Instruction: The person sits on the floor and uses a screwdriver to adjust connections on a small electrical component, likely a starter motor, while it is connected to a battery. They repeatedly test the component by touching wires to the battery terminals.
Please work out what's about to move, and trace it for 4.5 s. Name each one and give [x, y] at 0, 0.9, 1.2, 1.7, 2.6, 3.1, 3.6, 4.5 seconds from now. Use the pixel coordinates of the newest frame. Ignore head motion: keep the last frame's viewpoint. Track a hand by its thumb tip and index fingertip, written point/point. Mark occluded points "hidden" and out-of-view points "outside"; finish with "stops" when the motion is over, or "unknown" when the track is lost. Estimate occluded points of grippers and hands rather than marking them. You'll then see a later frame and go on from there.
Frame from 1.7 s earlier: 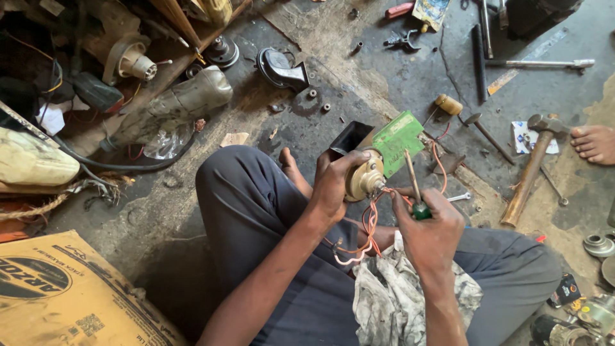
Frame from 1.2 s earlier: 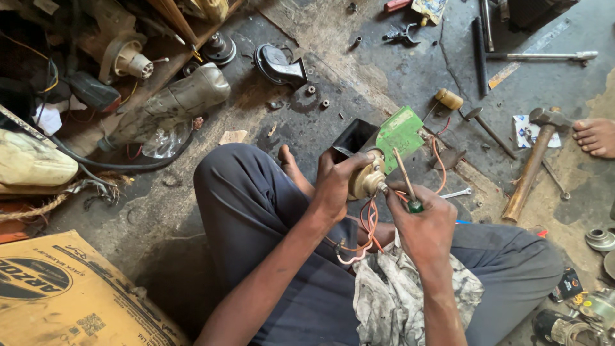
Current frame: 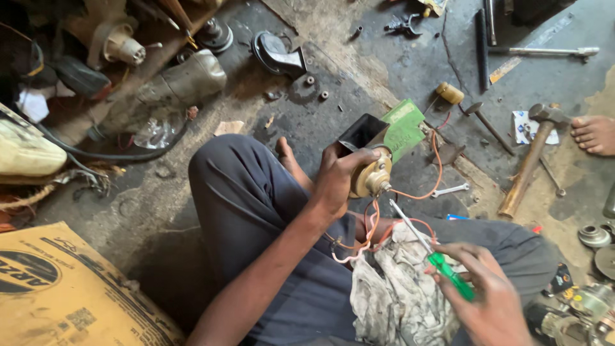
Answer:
brass and black vehicle horn with short wires: [370, 167] [373, 174] [373, 174] [382, 175] [380, 181] [376, 181] stops
green-handled screwdriver: [433, 254] [454, 231] [453, 229] [460, 242] [484, 270] [436, 227] [414, 211] [419, 210]
left hand: [373, 154]/[378, 151] [381, 158]/[389, 159] [382, 158]/[387, 160] [394, 175]/[386, 168] [393, 181]/[388, 176] [385, 168]/[389, 167] [380, 163]/[384, 161] [380, 163]/[384, 161]
right hand: [439, 277]/[439, 251] [463, 250]/[473, 229] [463, 249]/[471, 227] [475, 272]/[454, 237] [460, 275]/[462, 271] [421, 229]/[426, 216] [397, 209]/[405, 204] [399, 209]/[405, 204]

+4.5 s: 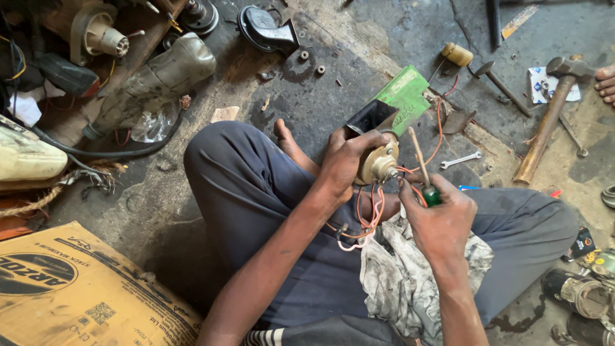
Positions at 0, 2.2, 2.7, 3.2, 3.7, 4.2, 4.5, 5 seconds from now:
brass and black vehicle horn with short wires: [376, 154] [371, 139] [360, 137] [372, 135] [388, 132] [390, 127] [384, 131] [381, 128]
green-handled screwdriver: [427, 183] hidden hidden hidden hidden [456, 182] [459, 160] [448, 162]
red-orange battery test wire: [415, 190] hidden [408, 233] [415, 243] [461, 231] [422, 171] [416, 166] [413, 171]
long orange battery lead wire: [439, 141] [436, 147] [427, 151] [436, 146] [449, 139] [432, 125] [422, 124] [423, 129]
left hand: [383, 137]/[388, 134] [377, 125]/[379, 127] [362, 123]/[365, 128] unknown

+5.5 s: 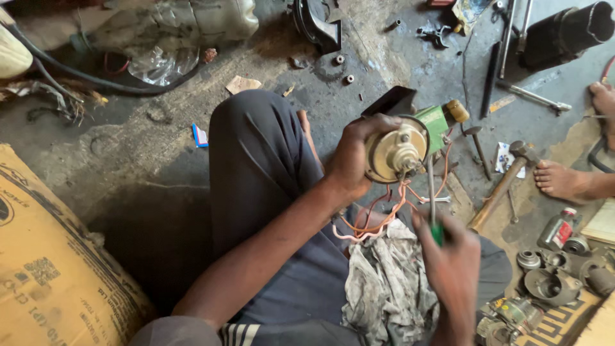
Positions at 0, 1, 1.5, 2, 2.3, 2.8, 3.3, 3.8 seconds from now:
brass and black vehicle horn with short wires: [397, 146] [350, 102] [354, 108] [347, 111] [363, 123] [357, 131] [382, 153] [399, 162]
green-handled screwdriver: [433, 219] [445, 237] [421, 198] stops
red-orange battery test wire: [408, 204] [401, 244] stops
long orange battery lead wire: [446, 173] [457, 197] [456, 186] [447, 190] [456, 194] [444, 196] [448, 199] [455, 184]
left hand: [387, 122]/[403, 124] [315, 74]/[367, 67] [326, 78]/[369, 75] [322, 82]/[357, 80] [343, 92]/[375, 95] [330, 103]/[348, 103] [362, 129]/[372, 127] [382, 134]/[394, 134]
right hand: [420, 222]/[425, 215] [438, 246]/[447, 233] [473, 189]/[471, 182] [455, 266]/[455, 257] [462, 224]/[462, 217] [443, 304]/[445, 297] outside outside/[405, 329]

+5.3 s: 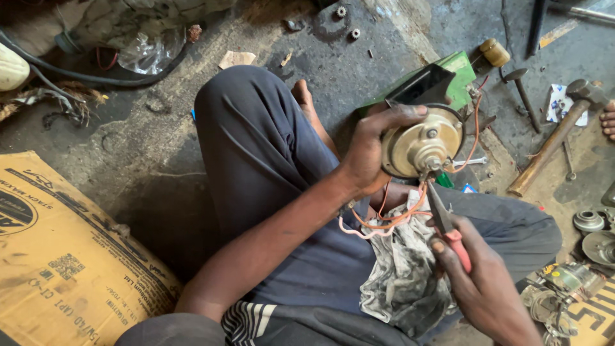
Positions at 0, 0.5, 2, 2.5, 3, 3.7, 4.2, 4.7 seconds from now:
brass and black vehicle horn with short wires: [423, 137] [427, 156] [441, 174] [436, 174] [437, 178] [441, 173] [439, 158] [450, 152]
red-handled needle-nose pliers: [447, 229] [430, 266] [479, 259] [487, 234] [490, 233] [491, 219] [462, 238] [443, 257]
left hand: [411, 114]/[431, 115] [405, 122]/[448, 132] [437, 127]/[459, 139] [440, 129]/[461, 159] [442, 132]/[459, 157] [444, 128]/[460, 150] [451, 131]/[448, 153] [462, 153]/[451, 134]
right hand: [438, 247]/[438, 222] [441, 274]/[415, 279] [477, 279]/[483, 241] [499, 266]/[490, 226] [491, 261]/[488, 220] [499, 257]/[495, 210] [468, 251]/[473, 214] [446, 264]/[435, 249]

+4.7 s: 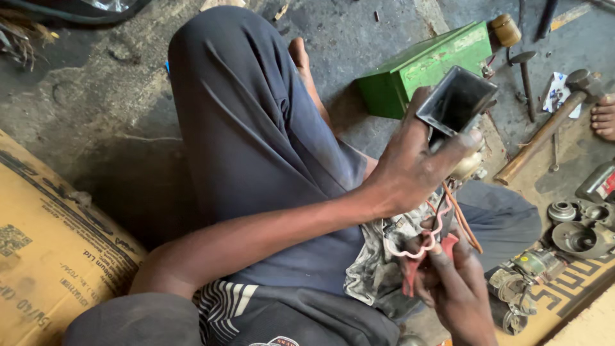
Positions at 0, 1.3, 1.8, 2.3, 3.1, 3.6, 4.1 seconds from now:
brass and black vehicle horn with short wires: [458, 133] [439, 143] [450, 141] [454, 147] [435, 155] [432, 148] [466, 154]
red-handled needle-nose pliers: [434, 242] [391, 310] stops
left hand: [474, 135]/[461, 113] [426, 109]/[450, 115] [453, 126]/[467, 127] [469, 137]/[470, 114] [427, 116]/[448, 128] [438, 114]/[449, 136] [478, 164]/[463, 122]
right hand: [433, 248]/[423, 233] [452, 213]/[467, 194] [468, 206]/[466, 201] [452, 205]/[455, 207] [460, 198]/[464, 193] [441, 198]/[453, 189] [449, 202]/[455, 196]

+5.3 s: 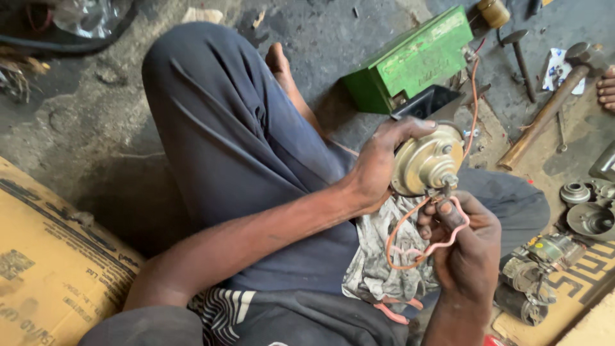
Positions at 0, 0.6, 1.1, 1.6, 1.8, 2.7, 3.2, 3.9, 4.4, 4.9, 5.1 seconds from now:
brass and black vehicle horn with short wires: [429, 156] [442, 167] [425, 161] [437, 160] [446, 175] [426, 165] [427, 162] [449, 182] [434, 178] [432, 170] [426, 168]
left hand: [422, 126]/[442, 136] [423, 149]/[444, 129] [420, 128]/[443, 146] [444, 144]/[455, 145] [452, 166]/[459, 157] [422, 128]/[442, 151] [433, 134]/[436, 156] [466, 179]/[473, 167] [436, 147]/[452, 152] [434, 138]/[450, 151] [425, 131]/[444, 147]
right hand: [448, 203]/[440, 202] [454, 224]/[441, 231] [430, 211]/[445, 205] [448, 208]/[435, 211] [455, 214]/[435, 219] [441, 213]/[448, 200] [432, 209]/[432, 202] [428, 229]/[412, 227] [439, 228]/[408, 228] [436, 223]/[431, 219] [428, 220]/[423, 215]

